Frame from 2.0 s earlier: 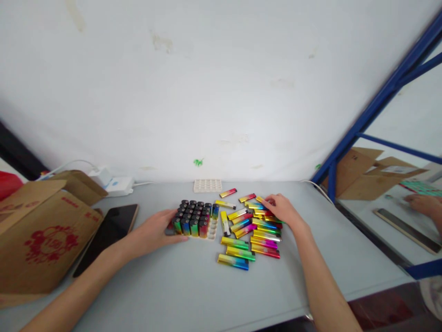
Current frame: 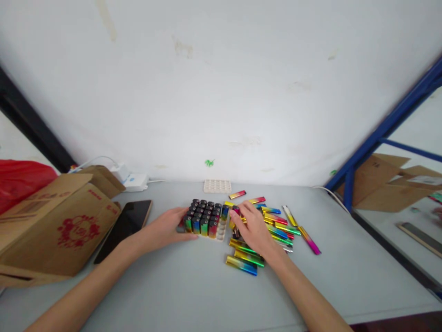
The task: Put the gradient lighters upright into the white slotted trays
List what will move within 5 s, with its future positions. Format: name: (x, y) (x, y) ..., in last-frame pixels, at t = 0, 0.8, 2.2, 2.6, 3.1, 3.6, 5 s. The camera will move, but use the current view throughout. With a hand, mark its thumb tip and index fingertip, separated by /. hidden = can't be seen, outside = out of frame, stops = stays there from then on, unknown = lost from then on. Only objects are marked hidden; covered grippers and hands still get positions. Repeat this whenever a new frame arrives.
magenta-gold gradient lighter: (235, 215) (224, 217) (224, 217) (224, 217) (224, 217) hidden hidden
blue-gold gradient lighter: hidden hidden (255, 206) (251, 212) (233, 221) (223, 219) (223, 223)
right hand: (231, 210)/(236, 220) (235, 213)/(236, 219) (243, 200)/(252, 214) (240, 205)/(244, 216) (227, 219)/(239, 230) (220, 222)/(227, 226) (248, 214)/(245, 207)

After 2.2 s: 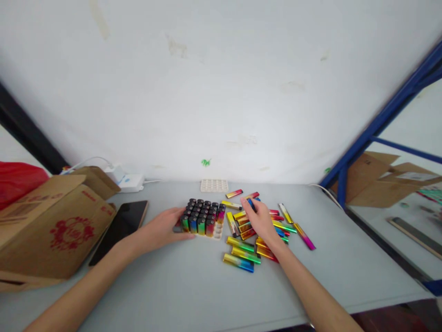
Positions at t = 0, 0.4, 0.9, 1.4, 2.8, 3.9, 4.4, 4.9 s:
blue-gold gradient lighter: (251, 205) (248, 211) (230, 220) (220, 218) (220, 222) stops
orange-gold gradient lighter: hidden hidden hidden hidden (248, 207) (253, 210) (257, 204) (249, 207)
right hand: (240, 199)/(249, 213) (237, 204)/(241, 215) (224, 218)/(236, 229) (217, 221)/(224, 225) (245, 212)/(242, 206) (252, 192)/(249, 203) (255, 191)/(258, 211) (247, 194)/(251, 217)

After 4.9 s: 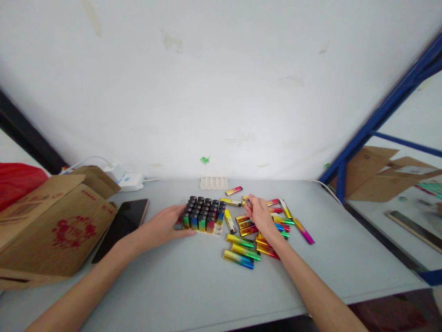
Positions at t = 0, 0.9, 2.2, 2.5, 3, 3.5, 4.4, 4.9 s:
orange-gold gradient lighter: (249, 204) (223, 220) (219, 223) (219, 223) (219, 223) (219, 223) hidden hidden
silver-gold gradient lighter: (231, 202) (231, 202) (231, 202) (241, 204) (241, 206) (240, 209) (224, 224) (224, 227)
right hand: (246, 191)/(250, 213) (222, 216)/(223, 217) (240, 207)/(237, 204) (243, 197)/(244, 195) (239, 194)/(239, 211) (239, 196)/(238, 216) (218, 227)/(225, 228) (216, 234)/(230, 237)

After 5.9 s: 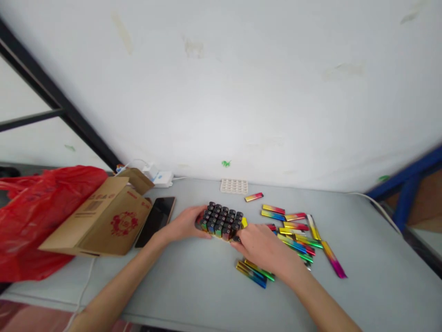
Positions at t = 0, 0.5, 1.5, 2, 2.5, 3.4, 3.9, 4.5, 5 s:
white slotted tray: (221, 228) (221, 228) (220, 229) (220, 221) (244, 193) (250, 193) stops
white slotted tray: (234, 186) (234, 186) (234, 186) (249, 183) (280, 200) (217, 225) (234, 223) (234, 224) (231, 226)
silver-gold gradient lighter: (235, 239) (234, 230) (239, 224) (235, 216) hidden hidden hidden hidden hidden
blue-gold gradient lighter: hidden hidden hidden hidden hidden hidden hidden (291, 211) (241, 213)
left hand: (212, 240)/(212, 216) (213, 239)/(214, 214) (214, 237)/(209, 218) (215, 228)/(208, 211) (243, 199)/(237, 187) (205, 239)/(205, 216) (222, 235)/(223, 214) (221, 235)/(222, 213) (222, 240)/(223, 215)
right hand: (232, 242)/(238, 244) (233, 241)/(239, 238) (252, 204)/(249, 202) (258, 194)/(256, 189) (289, 216)/(286, 210) (248, 230)/(245, 224) (296, 241)/(292, 233) (287, 205)/(285, 203) (229, 207)/(240, 222)

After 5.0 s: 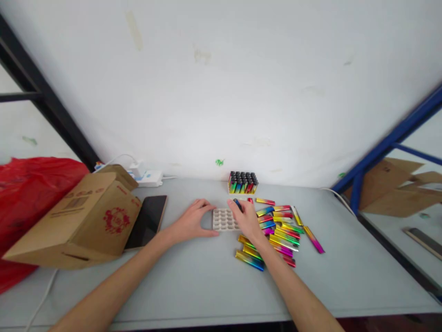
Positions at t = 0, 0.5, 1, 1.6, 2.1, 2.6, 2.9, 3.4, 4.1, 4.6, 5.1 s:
blue-gold gradient lighter: (238, 205) (230, 204) (220, 206) (219, 202) stops
magenta-gold gradient lighter: (314, 240) (314, 240) (314, 240) (314, 240) (314, 239) (314, 239) (320, 230) (268, 191) (245, 206) (228, 209) (220, 208)
right hand: (227, 199)/(237, 214) (225, 202)/(227, 212) (220, 205)/(222, 211) (241, 203)/(240, 202) (300, 215)/(295, 214) (314, 233)/(311, 228) (314, 227)/(311, 220) (266, 182)/(261, 186) (237, 200)/(243, 213) (222, 208)/(228, 217) (218, 211)/(221, 211)

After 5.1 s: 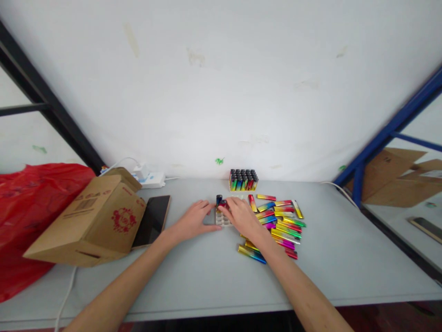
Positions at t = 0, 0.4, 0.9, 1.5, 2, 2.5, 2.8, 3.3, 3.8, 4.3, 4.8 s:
red-gold gradient lighter: (284, 202) (284, 202) (284, 202) (282, 198) (271, 179) (239, 203) (238, 207) (239, 207) (231, 203) (224, 208) (221, 209)
right hand: (220, 208)/(223, 209) (229, 205)/(231, 206) (285, 195)/(280, 192) (286, 197)/(286, 198) (272, 170)/(269, 174) (236, 188)/(238, 211) (235, 196)/(239, 214) (236, 196)/(239, 214) (226, 201)/(226, 210) (220, 207)/(222, 212) (218, 207)/(220, 209)

